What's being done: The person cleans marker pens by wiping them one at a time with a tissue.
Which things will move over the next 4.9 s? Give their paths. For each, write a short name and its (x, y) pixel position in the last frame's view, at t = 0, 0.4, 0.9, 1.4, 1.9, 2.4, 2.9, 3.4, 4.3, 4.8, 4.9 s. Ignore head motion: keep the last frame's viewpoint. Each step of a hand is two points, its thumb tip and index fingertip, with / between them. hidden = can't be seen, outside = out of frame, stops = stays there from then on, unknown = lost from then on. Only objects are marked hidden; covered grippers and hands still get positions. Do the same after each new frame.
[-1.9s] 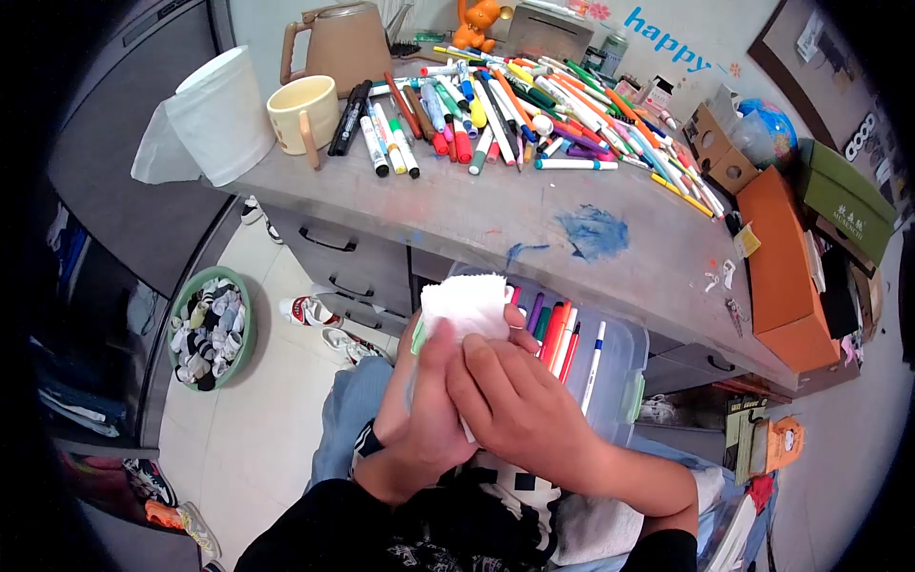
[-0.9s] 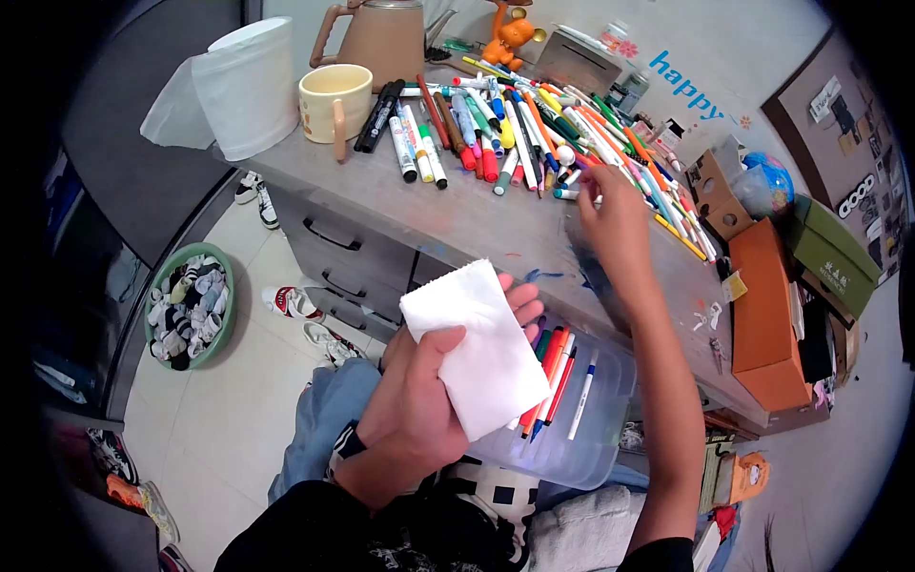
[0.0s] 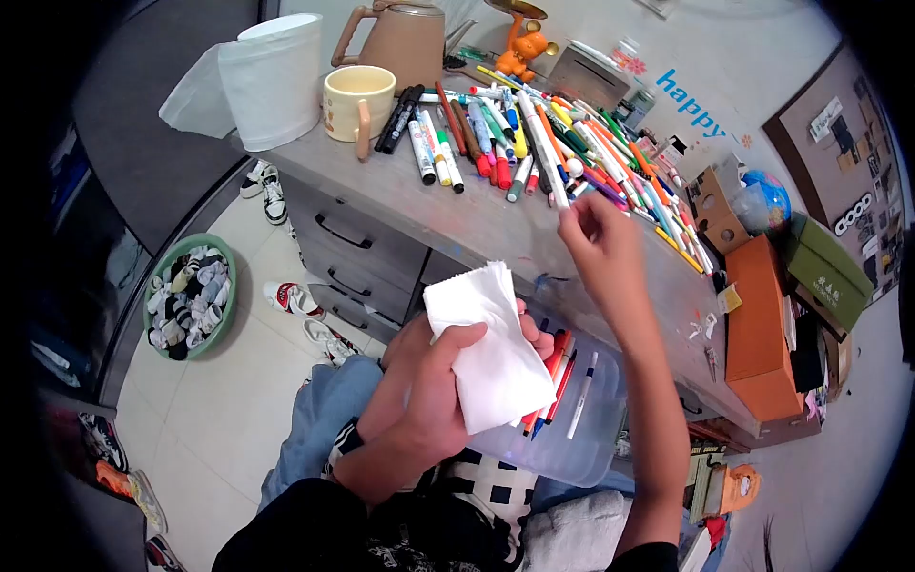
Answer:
white tissue: (489, 346) (479, 341) (503, 353) (514, 368) (491, 374) (476, 382) (463, 371) (449, 366) (419, 321) (458, 330) (470, 334)
white marker with pink trim: (543, 150) (516, 325) (505, 350) (488, 386) (494, 371) (483, 388) (475, 382) (475, 388) (523, 370) (486, 376) (487, 374)
left hand: (476, 327)/(517, 300) (470, 308)/(513, 284) (444, 304)/(534, 301) (481, 322)/(547, 333) (466, 336)/(500, 375) (478, 362)/(487, 400) (461, 330)/(472, 372) (428, 306)/(449, 345) (354, 284)/(417, 237) (411, 293)/(478, 265) (440, 295)/(488, 278)
right hand: (562, 214)/(573, 225) (546, 412)/(554, 403) (525, 419)/(546, 412) (524, 428)/(539, 424) (514, 431)/(523, 442) (501, 450)/(514, 454) (495, 448)/(517, 458) (495, 450)/(516, 459) (535, 432)/(529, 448) (513, 430)/(526, 433) (515, 426)/(529, 428)

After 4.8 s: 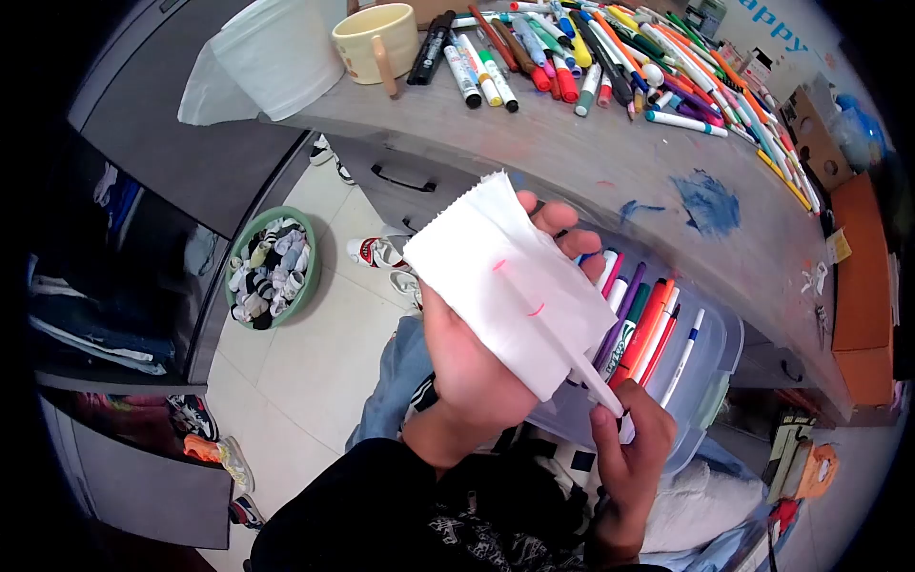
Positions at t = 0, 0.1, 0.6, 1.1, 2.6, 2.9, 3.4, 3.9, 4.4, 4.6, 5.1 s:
white tissue: (505, 283) (521, 288) (553, 302) (567, 303) (653, 438) (659, 460) (655, 461) (564, 331) (568, 318) (570, 320) (574, 325)
white marker with pink trim: (558, 337) (558, 335) (555, 304) (573, 303) (703, 346) (724, 371) (783, 323) (740, 343) (674, 351) stops
left hand: (438, 239)/(525, 191) (477, 237)/(541, 208) (552, 257)/(564, 304) (555, 246)/(590, 283) (666, 365)/(662, 441) (693, 419)/(665, 467) (687, 403)/(668, 469) (533, 270)/(584, 270) (539, 267)/(588, 258) (546, 267)/(586, 271) (559, 271)/(592, 278)
right hand: (589, 405)/(606, 410) (592, 401)/(609, 404) (589, 397)/(608, 382) (587, 416)/(607, 394) (755, 412)/(776, 354) (758, 348)/(741, 351) (843, 260)/(823, 279) (754, 356)/(759, 340) (676, 389)/(678, 367) (682, 386)/(681, 362) (828, 221)/(827, 205)

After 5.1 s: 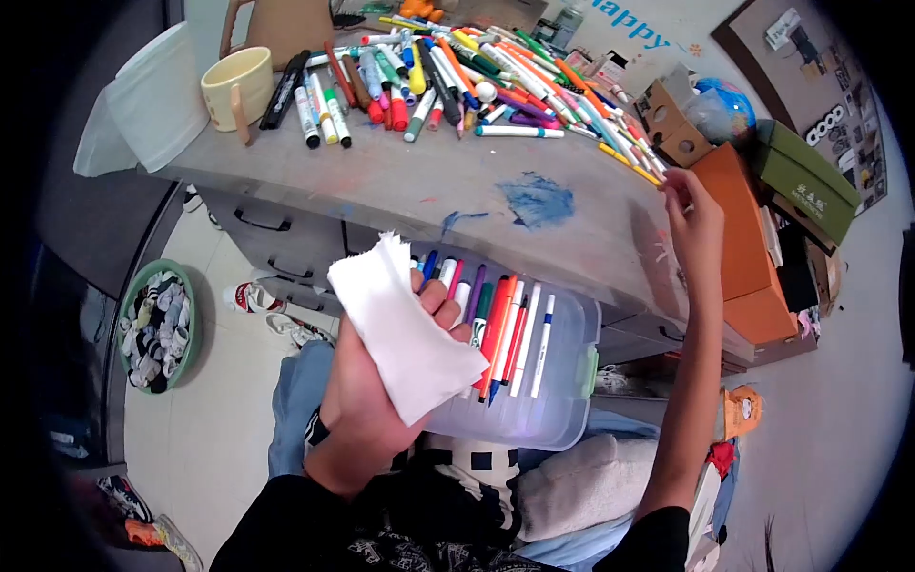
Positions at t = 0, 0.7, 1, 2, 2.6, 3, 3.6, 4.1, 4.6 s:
white tissue: (403, 329) (400, 325) (403, 322) (369, 333) (397, 327) (410, 331) (403, 364) (414, 353) (379, 333)
yellow marker: (631, 164) (621, 172) (634, 157) (379, 312) (394, 307) (398, 305) (383, 322) (398, 303) (385, 320)
left hand: (381, 284)/(412, 286) (382, 278)/(409, 284) (378, 280)/(417, 274) (334, 280)/(377, 307) (350, 288)/(418, 301) (369, 295)/(425, 317) (399, 341)/(421, 377) (405, 329)/(434, 371) (381, 312)/(398, 348)
right hand: (672, 192)/(669, 178) (657, 192)/(654, 185) (664, 228)/(656, 216) (464, 396)/(470, 390) (446, 393)/(464, 380) (440, 395)/(456, 386) (438, 407)/(458, 402) (436, 411)/(451, 399) (435, 408)/(448, 404)

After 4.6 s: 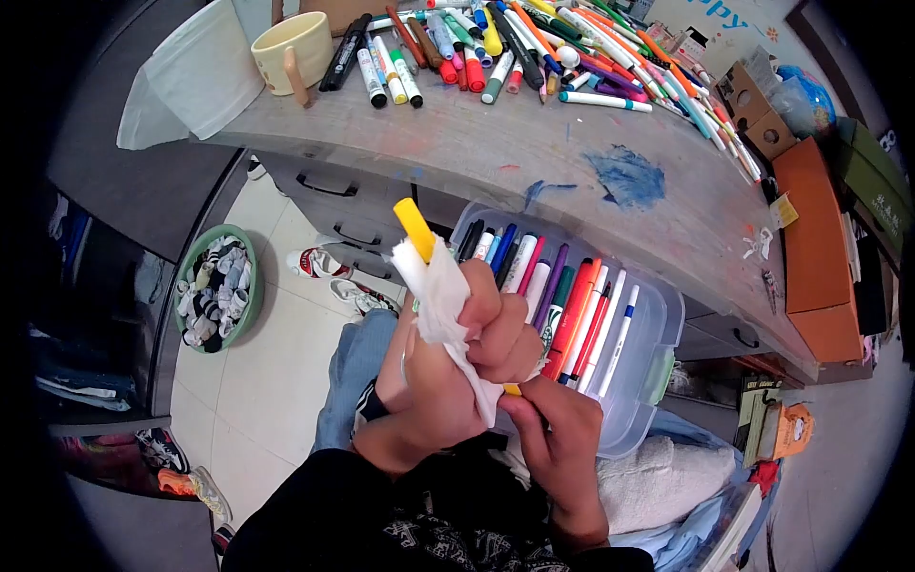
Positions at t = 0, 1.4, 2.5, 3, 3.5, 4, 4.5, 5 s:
white tissue: (446, 315) (388, 302) (404, 298) (425, 300) (400, 301) (374, 299) (389, 310) (424, 275)
yellow marker: (455, 297) (431, 326) (447, 336) (468, 362) (458, 378) (465, 399) (657, 358) (638, 352)
left hand: (450, 291)/(467, 334) (387, 253)/(394, 295) (392, 236)/(396, 273) (433, 249)/(425, 280) (410, 247)/(398, 280) (377, 244)/(370, 277) (358, 250)/(382, 272) (379, 257)/(444, 231)
right hand: (500, 400)/(514, 397) (485, 408)/(503, 406) (490, 419)/(509, 427) (487, 448)/(508, 453) (493, 470)/(513, 478) (505, 491)/(527, 493) (651, 434)/(651, 454) (655, 413)/(658, 439)

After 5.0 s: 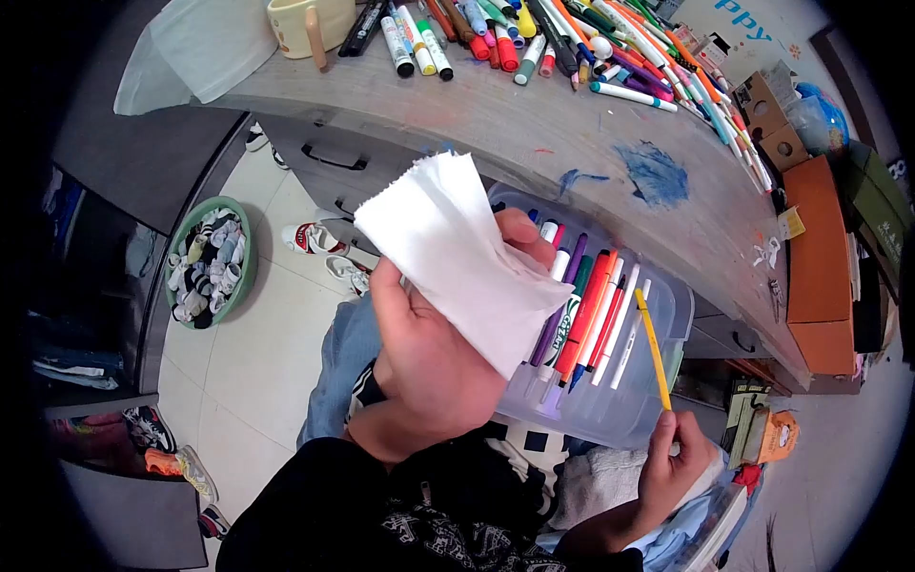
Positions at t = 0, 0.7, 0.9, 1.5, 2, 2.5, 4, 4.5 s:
white tissue: (460, 260) (482, 253) (486, 250) (486, 262) (475, 255) (486, 266) (578, 311) (517, 306)
yellow marker: (653, 350) (619, 334) stops
white marker with teal band: (633, 96) (633, 96) (633, 96) (633, 96) (633, 96) (647, 124) (559, 321) (502, 313)
left hand: (409, 237)/(487, 214) (408, 227)/(517, 175) (410, 228)/(519, 178) (411, 233)/(510, 186) (411, 229)/(495, 182) (424, 229)/(521, 196) (554, 301)/(594, 341) (480, 283)/(557, 278)
right hand: (666, 412)/(666, 438) (644, 398)/(649, 398) (648, 397)/(654, 395) (727, 196)/(730, 190) (684, 132)/(682, 114) (687, 136)/(689, 123) (559, 392)/(563, 385) (522, 406)/(537, 380)

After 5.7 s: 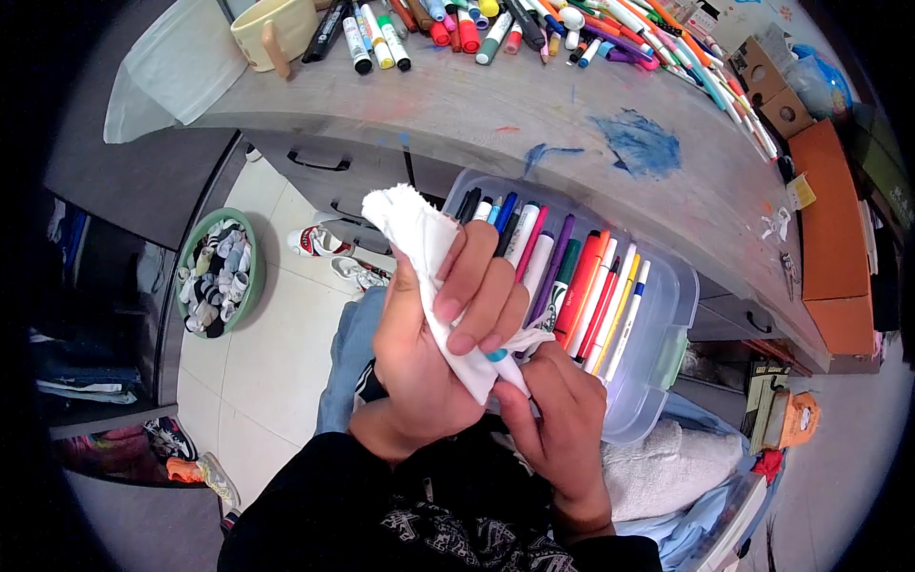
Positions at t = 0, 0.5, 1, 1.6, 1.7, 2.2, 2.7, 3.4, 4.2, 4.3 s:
white tissue: (433, 279) (431, 276) (429, 276) (421, 274) (420, 274) (416, 273) (346, 280) (371, 250) (547, 308) (539, 300)
white marker with teal band: (457, 303) (456, 302) (454, 297) (450, 298) (451, 298) (450, 298) (467, 354) (536, 351) (649, 387) (640, 382)
left hand: (383, 223)/(441, 277) (384, 221)/(434, 271) (393, 216)/(429, 261) (392, 211)/(419, 257) (392, 211)/(419, 257) (389, 211)/(414, 250) (302, 206)/(307, 241) (306, 234)/(366, 168) (485, 291)/(600, 269) (488, 275)/(590, 259)
right hand: (487, 394)/(515, 379) (487, 390)/(517, 378) (489, 390)/(515, 379) (487, 392)/(513, 380) (487, 393)/(514, 381) (487, 392)/(517, 385) (499, 417)/(524, 415) (612, 420)/(603, 377) (613, 385)/(633, 354) (603, 376)/(627, 346)

